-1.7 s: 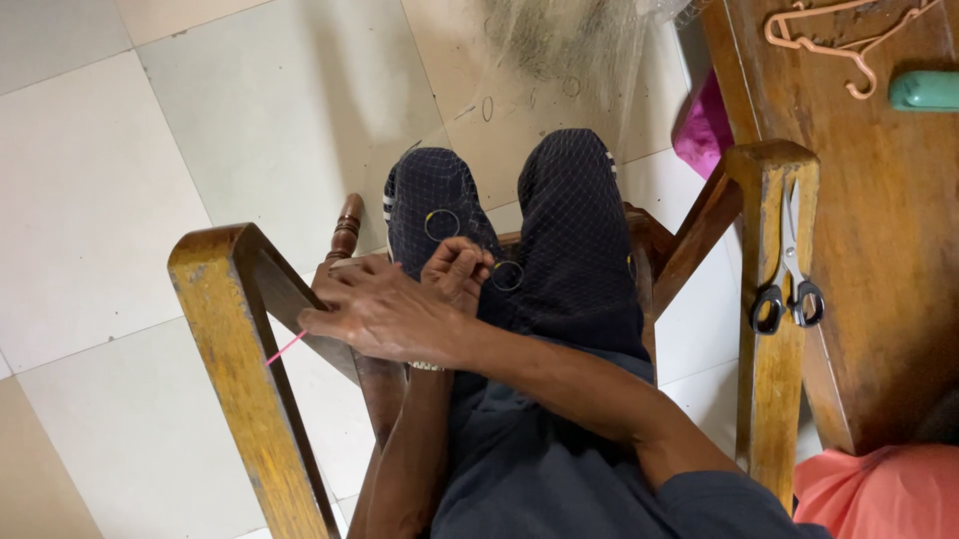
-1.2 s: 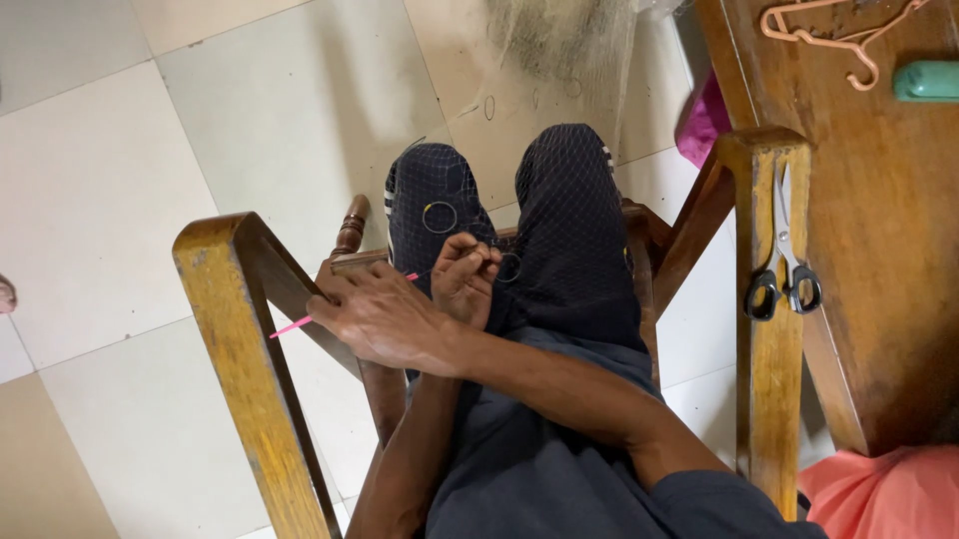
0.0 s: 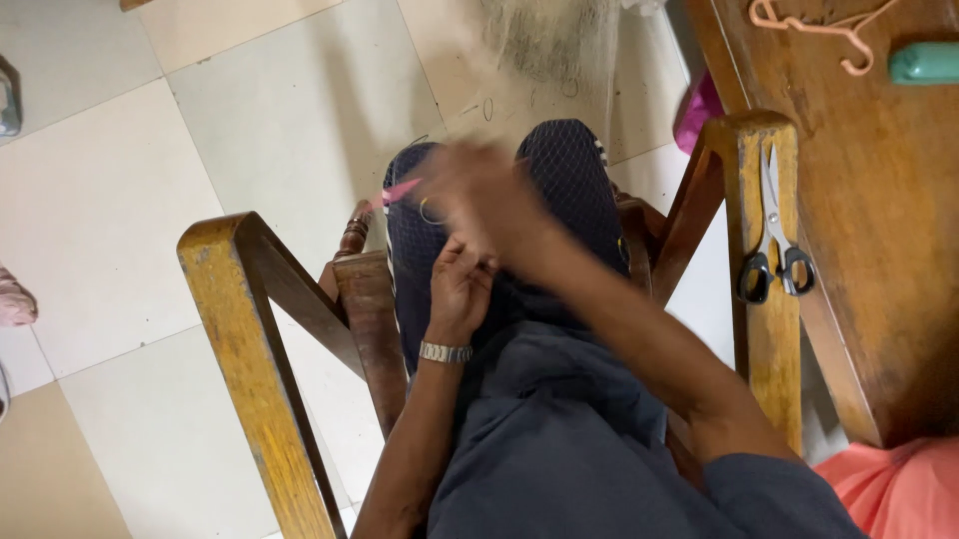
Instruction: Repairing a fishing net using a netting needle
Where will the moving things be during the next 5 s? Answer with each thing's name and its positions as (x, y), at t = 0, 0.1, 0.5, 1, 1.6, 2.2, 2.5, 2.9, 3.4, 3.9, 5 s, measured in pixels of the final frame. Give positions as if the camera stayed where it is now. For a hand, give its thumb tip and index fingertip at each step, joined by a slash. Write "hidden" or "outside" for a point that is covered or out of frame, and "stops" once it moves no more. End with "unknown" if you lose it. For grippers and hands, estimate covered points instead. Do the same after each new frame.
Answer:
pink netting needle: (427, 181) (526, 149) (539, 245) (499, 233) (490, 215) (467, 220) (506, 192) (523, 181) (523, 182) (505, 213) (413, 367)
left hand: (423, 247)/(426, 249) (474, 236)/(473, 239) (475, 233)/(474, 234) (480, 232)/(478, 233) (486, 236)/(494, 245) (475, 240)/(482, 243) (484, 231)/(484, 236) (484, 233)/(483, 236) (483, 231)/(482, 235) (488, 235)/(487, 236) (480, 241)/(476, 239)
right hand: (430, 204)/(421, 201) (515, 179)/(503, 175) (536, 251)/(522, 239) (499, 245)/(485, 215) (475, 205)/(487, 217) (465, 222)/(460, 235) (498, 221)/(499, 219) (515, 202)/(513, 205) (513, 205)/(512, 208) (493, 234)/(501, 232) (403, 381)/(386, 381)

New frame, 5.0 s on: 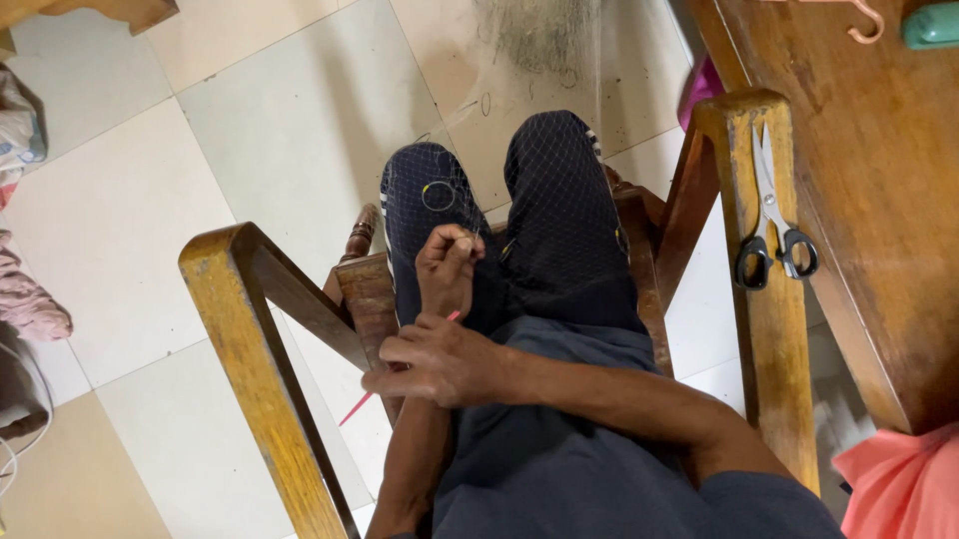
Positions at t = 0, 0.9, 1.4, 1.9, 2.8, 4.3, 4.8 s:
pink netting needle: (399, 368) (363, 360) (367, 362) (368, 327) (536, 241) (537, 250) (522, 232)
fishing net with metal rings: (518, 126) (516, 129) (517, 129) (516, 130) (525, 126) (550, 123) (552, 121)
right hand: (386, 382)/(374, 383) (356, 366)/(332, 355) (364, 370)/(340, 364) (359, 335)/(359, 335) (526, 238)/(515, 233) (523, 245)/(518, 233) (514, 231)/(501, 215)

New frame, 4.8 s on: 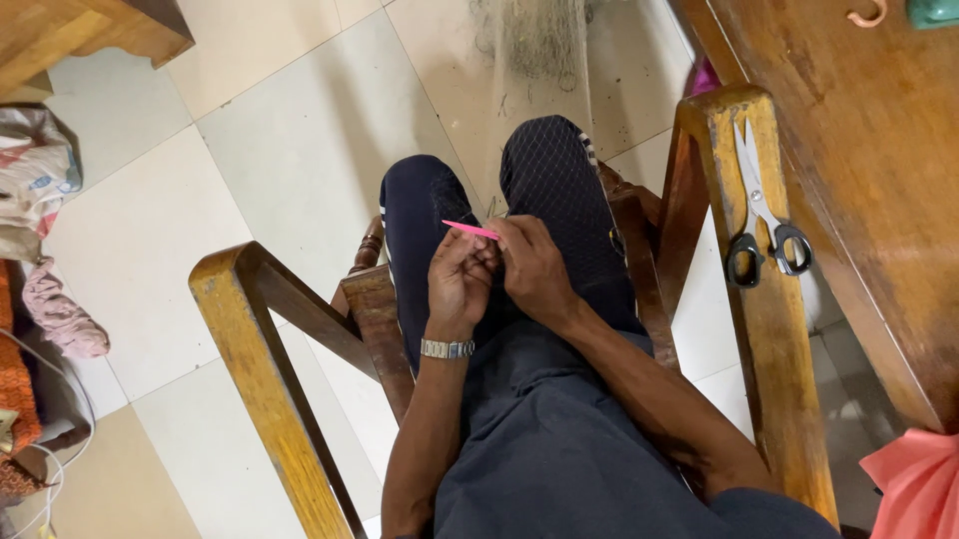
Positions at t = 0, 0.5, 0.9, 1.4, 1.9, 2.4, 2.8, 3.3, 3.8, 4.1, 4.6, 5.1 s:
pink netting needle: (506, 238) (491, 220) (397, 299) (399, 377) (386, 405) (380, 439) (414, 447) (399, 445) (395, 442) (410, 402) (460, 307) (448, 331)
fishing net with metal rings: (535, 127) (537, 126) (537, 123) (531, 126) (527, 129) (533, 126) (542, 123) (545, 121) (540, 124) (495, 129) (474, 146) (477, 142)
left hand: (471, 232)/(471, 236) (485, 230)/(482, 234) (486, 231)/(484, 231) (456, 254)/(448, 250) (441, 250)/(431, 244) (451, 222)/(436, 208) (462, 221)/(467, 223) (459, 179)/(462, 187) (424, 211)/(424, 213) (316, 245)/(319, 244) (368, 276)/(369, 277) (386, 279)/(386, 277)
right hand: (499, 237)/(485, 222) (481, 215)/(483, 203) (398, 291)/(398, 297) (383, 388)/(383, 395) (366, 409)/(365, 420) (359, 453)/(365, 459) (388, 476)/(385, 463) (368, 478)/(357, 471) (372, 456)/(365, 458) (389, 401)/(392, 425) (438, 310)/(442, 310) (425, 341)/(424, 332)

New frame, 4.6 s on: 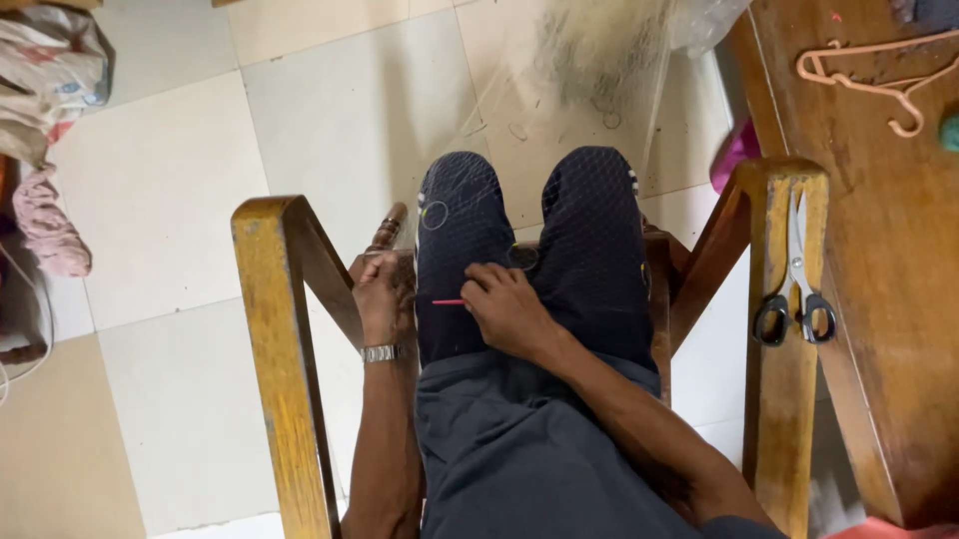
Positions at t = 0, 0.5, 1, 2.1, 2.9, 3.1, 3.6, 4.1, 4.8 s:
pink netting needle: (487, 301) (466, 323) (469, 326) (469, 328) (389, 301) (388, 305) (391, 306) (382, 304) (375, 304)
fishing net with metal rings: (527, 153) (533, 150) (540, 148) (559, 144) (550, 147) (543, 148) (539, 148) stops
left hand: (394, 253)/(394, 254) (408, 261)/(408, 259) (417, 255)/(408, 246) (477, 211)/(469, 207) (493, 213)/(479, 204) (495, 222)/(479, 211) (491, 225)/(478, 220) (480, 222)/(454, 225) (480, 222)/(454, 223)
right hand: (465, 299)/(468, 301) (442, 327)/(443, 318) (442, 331)/(445, 323) (450, 334)/(439, 327) (372, 322)/(359, 311) (373, 321)/(362, 311) (371, 321)/(365, 314) (360, 316)/(359, 311) (352, 312)/(354, 310)

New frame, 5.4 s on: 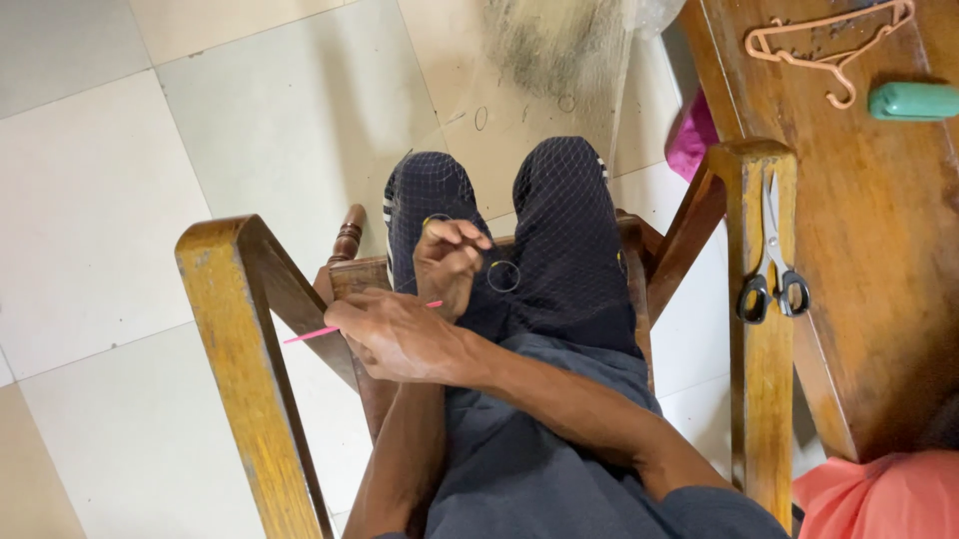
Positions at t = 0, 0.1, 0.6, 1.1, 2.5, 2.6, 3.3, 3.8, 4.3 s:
pink netting needle: (363, 322) (366, 321) (555, 208) (556, 188) (524, 220) (514, 223) (398, 265) (394, 280) (392, 289)
fishing net with metal rings: (524, 138) (525, 137) (529, 126) (542, 112) (537, 148) (536, 150) stops
left hand: (475, 251)/(454, 244) (481, 258)/(462, 250) (506, 267)/(493, 262) (509, 262)/(496, 258) (514, 268)/(505, 269) (512, 270)/(502, 272) (490, 259)/(485, 255) (472, 249)/(465, 242) (470, 248)/(463, 238)
right hand: (351, 343)/(345, 334) (354, 344)/(346, 332) (526, 215)/(521, 214) (522, 196)/(530, 206) (507, 232)/(503, 220) (499, 231)/(492, 220) (388, 277)/(370, 268) (381, 299)/(362, 288) (374, 306)/(358, 296)

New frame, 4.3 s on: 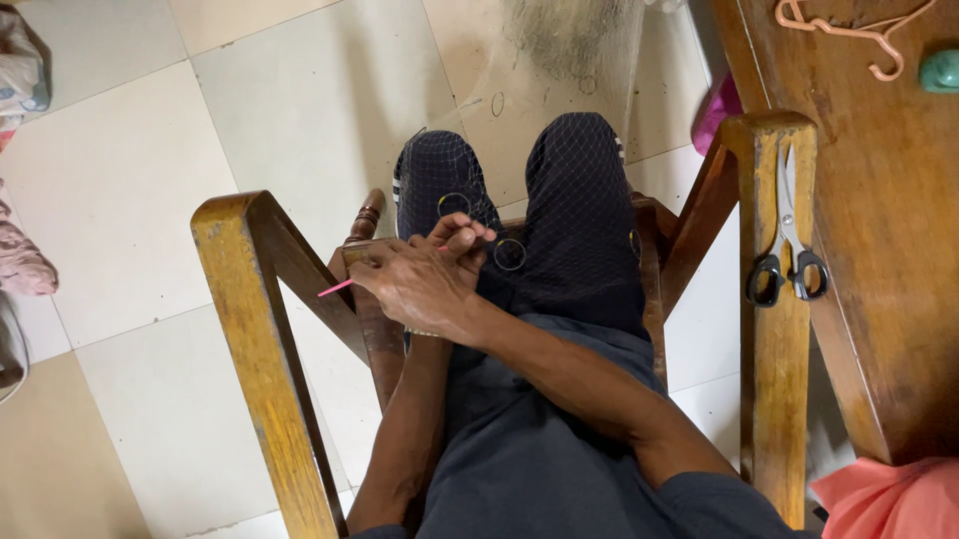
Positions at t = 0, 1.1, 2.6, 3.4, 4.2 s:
pink netting needle: (387, 268) (433, 219) (530, 228) (528, 231) (514, 222)
left hand: (470, 230)/(464, 220) (476, 221)/(474, 223) (478, 215)/(480, 215) (477, 212)/(477, 212) (483, 216)/(485, 214)
right hand: (369, 284)/(353, 274) (427, 225)/(418, 222) (517, 226)/(517, 221) (522, 233)/(520, 225) (513, 221)/(510, 218)

